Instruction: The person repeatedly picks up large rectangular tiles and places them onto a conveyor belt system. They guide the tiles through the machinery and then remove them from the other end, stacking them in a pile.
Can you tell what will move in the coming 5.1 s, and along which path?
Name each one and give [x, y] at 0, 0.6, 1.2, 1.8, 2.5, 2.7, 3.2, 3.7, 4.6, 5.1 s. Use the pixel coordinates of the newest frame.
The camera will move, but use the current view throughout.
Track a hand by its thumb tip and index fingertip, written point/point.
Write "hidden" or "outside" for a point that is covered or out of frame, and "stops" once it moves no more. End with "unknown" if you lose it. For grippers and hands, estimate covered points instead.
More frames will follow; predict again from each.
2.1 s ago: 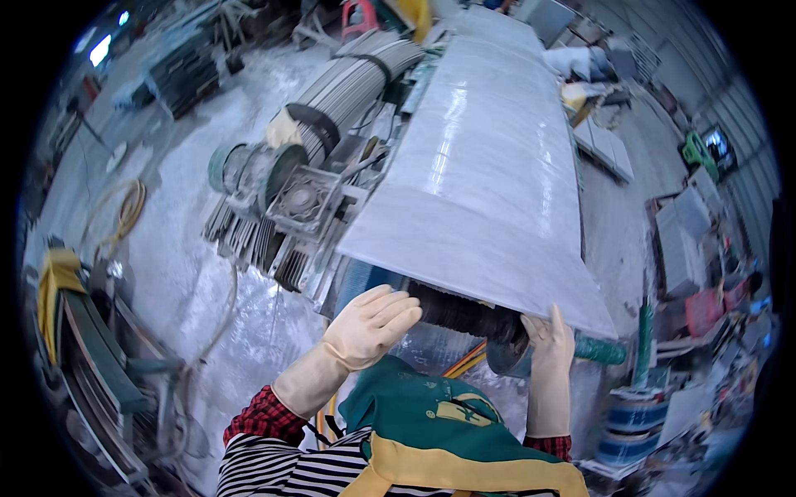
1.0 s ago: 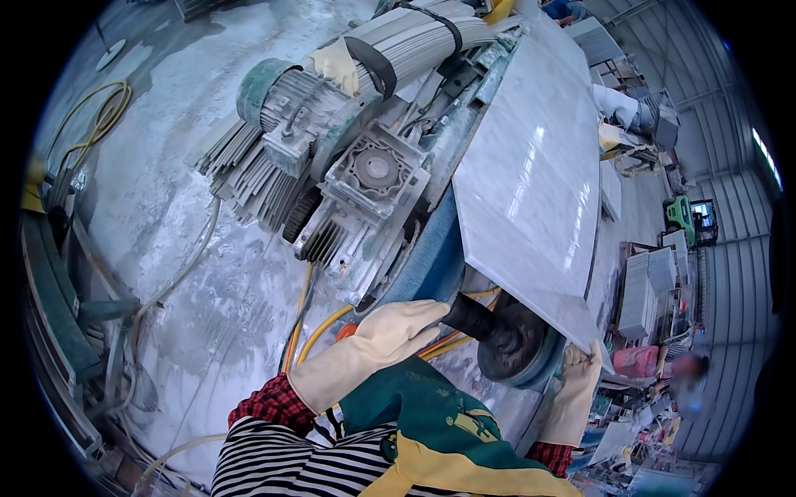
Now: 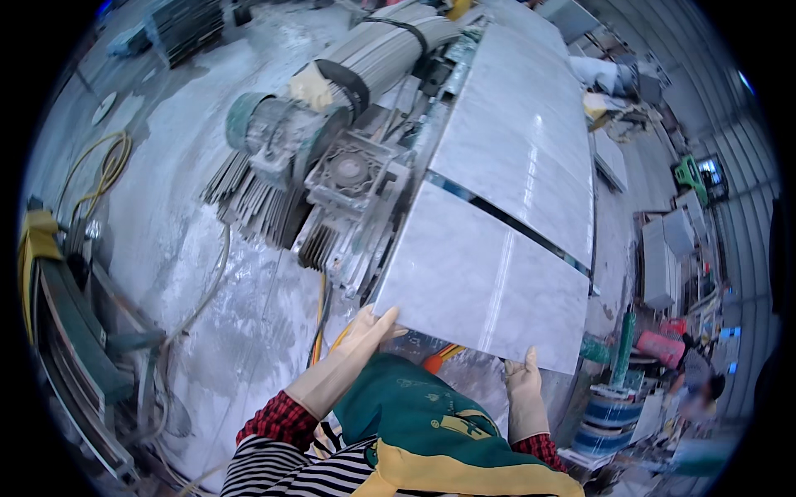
polished grey marble tile: [485, 280] [506, 313] [493, 307] [480, 305] [485, 308] [506, 312] [599, 348] [632, 403] [603, 424] [602, 423]
left hand: [396, 310]/[396, 309] [393, 295]/[390, 297] [481, 241]/[483, 223] [443, 374]/[438, 377] [462, 340]/[460, 339] [483, 349]/[474, 342] [556, 381]/[557, 360] [645, 379]/[638, 364] [622, 401]/[617, 388] [597, 392]/[586, 395]
right hand: [532, 349]/[519, 349] [507, 363]/[489, 357] [492, 358]/[467, 358] [496, 364]/[469, 371] [528, 287]/[534, 271] [535, 285]/[538, 280] [622, 364]/[612, 356] [611, 440]/[601, 441] [585, 455]/[579, 455] [587, 456]/[583, 451]

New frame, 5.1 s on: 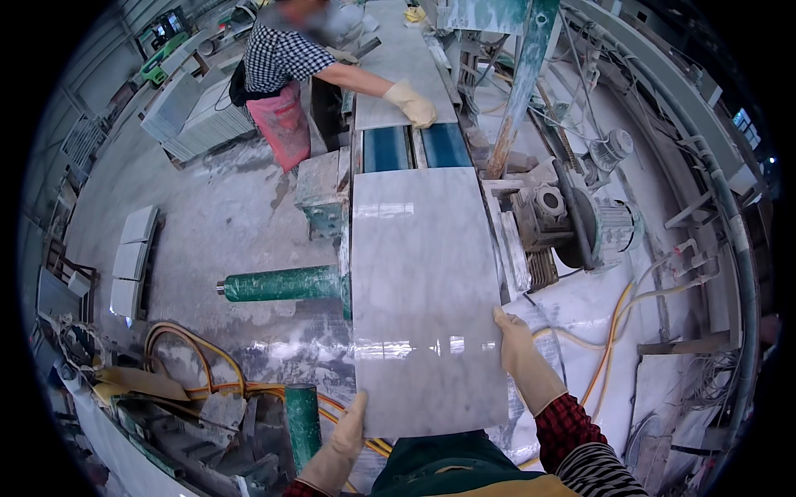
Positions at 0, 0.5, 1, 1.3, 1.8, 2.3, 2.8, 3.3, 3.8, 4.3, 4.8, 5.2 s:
polished grey marble tile: [425, 298] [423, 292] [421, 239] [419, 229] [419, 221] [418, 214] [416, 209] [413, 199] [406, 169] [399, 160] [397, 144] [399, 150]
left hand: [364, 390]/[377, 390] [359, 386]/[372, 388] [360, 323]/[355, 321] [361, 312]/[354, 311] [358, 300]/[352, 298] [357, 292]/[350, 292] [358, 288]/[352, 289] [368, 284]/[356, 280] [396, 272]/[392, 245] [388, 273]/[391, 246] stops
right hand: [496, 311]/[486, 318] [492, 390]/[479, 401] [494, 328]/[488, 336] [493, 313]/[488, 322] [492, 302]/[485, 312] [491, 295]/[484, 305] [492, 290]/[488, 301] [494, 285]/[497, 301] [426, 185]/[435, 157] [447, 139]/[456, 120] [450, 111]/[456, 100] [447, 104]/[450, 100]

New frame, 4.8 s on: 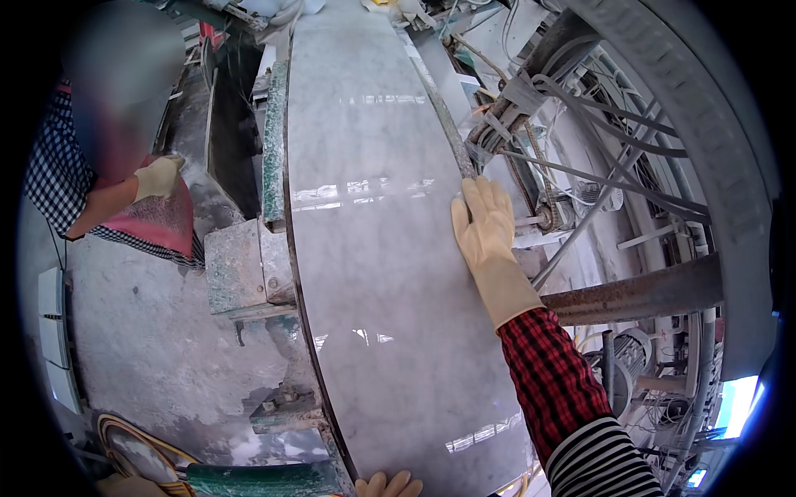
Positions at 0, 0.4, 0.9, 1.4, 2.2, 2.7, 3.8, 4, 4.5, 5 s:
polished grey marble tile: [398, 329] [398, 349] [364, 397] [402, 417] [457, 473] stops
left hand: [412, 496]/[415, 483] [409, 495]/[415, 478] [420, 476]/[417, 458] [398, 470]/[407, 456] outside outside outside outside outside outside
right hand: [459, 203]/[470, 183] [458, 192]/[464, 186] [307, 230]/[310, 196] [352, 342]/[346, 303] [343, 471]/[332, 450] [451, 436]/[439, 418] [521, 447]/[522, 440] [513, 461]/[516, 457] [377, 486]/[368, 472] [436, 460]/[428, 446]

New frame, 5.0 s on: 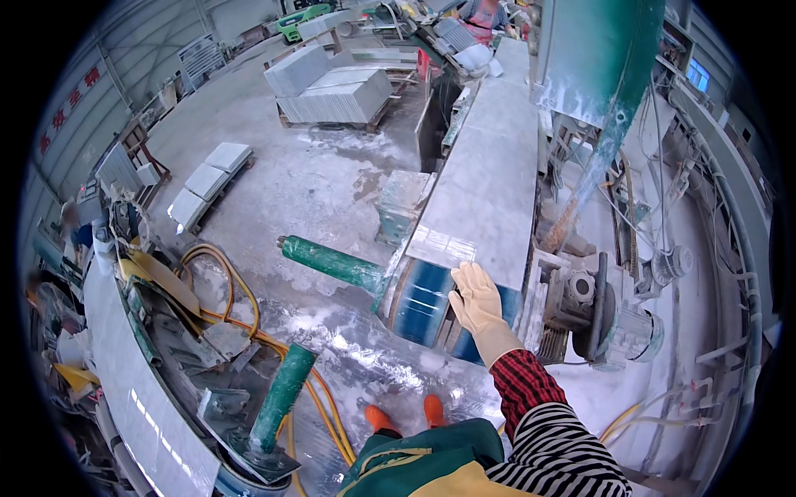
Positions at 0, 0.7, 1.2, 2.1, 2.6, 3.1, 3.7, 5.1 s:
polished grey marble tile: [174, 454] [174, 454] [174, 454] [174, 454] [174, 454] [197, 476] [204, 481] [165, 465]
left hand: [288, 474]/[273, 467] outside outside outside outside outside outside outside
right hand: [453, 294]/[456, 270] [508, 328]/[520, 306] [375, 408]/[372, 392] [223, 477]/[208, 466] [232, 476]/[212, 467] [246, 467]/[224, 447] [250, 468]/[229, 444] [179, 456]/[169, 449]

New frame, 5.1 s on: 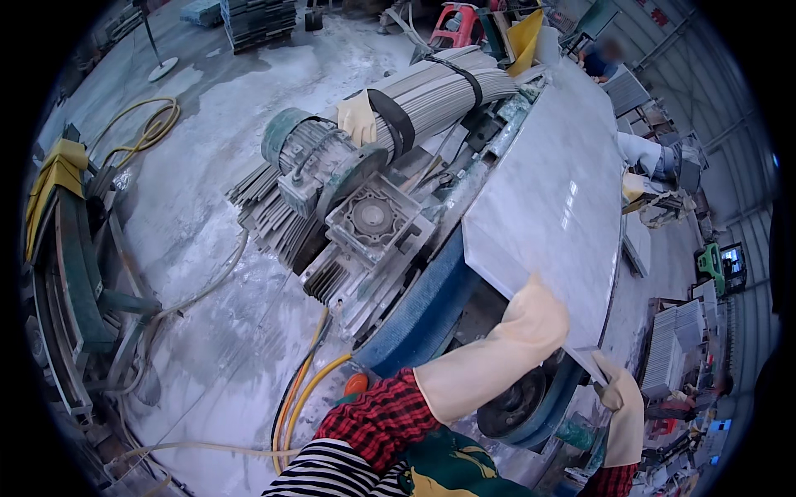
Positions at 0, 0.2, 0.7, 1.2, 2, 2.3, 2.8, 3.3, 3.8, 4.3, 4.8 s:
polished grey marble tile: [535, 273] [531, 273] [528, 293] [526, 309] [537, 338] [525, 332] [507, 369] [512, 378] [515, 381] [519, 381] [529, 396]
left hand: [548, 323]/[544, 322] [552, 334]/[547, 331] [560, 349]/[560, 338] [519, 348]/[528, 342] [448, 322]/[479, 318] [430, 322]/[459, 316] [414, 363]/[438, 358] [444, 410]/[486, 395] [425, 394]/[462, 375] [427, 399]/[463, 383] [429, 418]/[467, 393]
right hand: [599, 388]/[596, 357] [600, 390]/[597, 359] [597, 393]/[599, 366] [593, 373]/[584, 378] [518, 400]/[528, 380] [500, 378]/[509, 360] [485, 402]/[502, 385] [483, 417]/[496, 396] [518, 459]/[531, 446] [518, 461]/[535, 454] [519, 477]/[532, 470]

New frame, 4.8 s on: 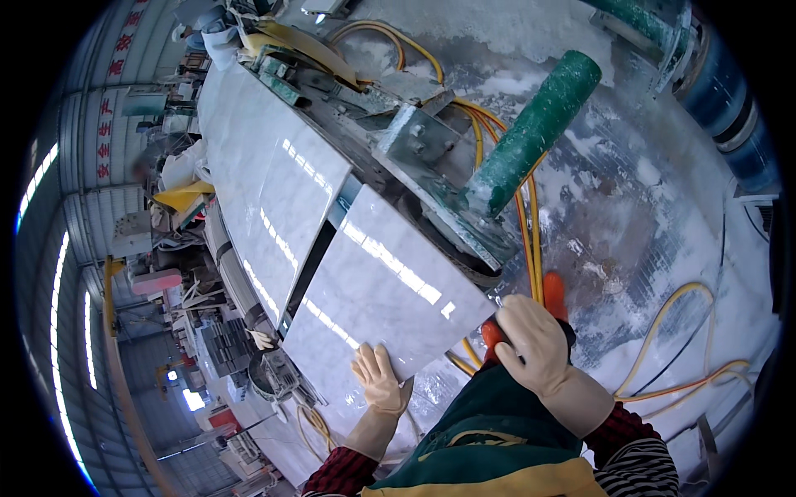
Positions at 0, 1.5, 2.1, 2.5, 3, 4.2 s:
polished grey marble tile: [373, 298] [421, 239] [718, 127] [717, 146] [718, 144] hidden
left hand: [406, 376]/[377, 348] [281, 267]/[283, 285] [655, 85]/[632, 110] [662, 96]/[636, 116] [667, 99]/[639, 115] [669, 78]/[668, 92]
right hand: [504, 337]/[503, 313] [455, 325]/[454, 319] [757, 169]/[744, 181] [759, 177]/[749, 184] [711, 294]/[693, 292] [762, 191]/[744, 190]

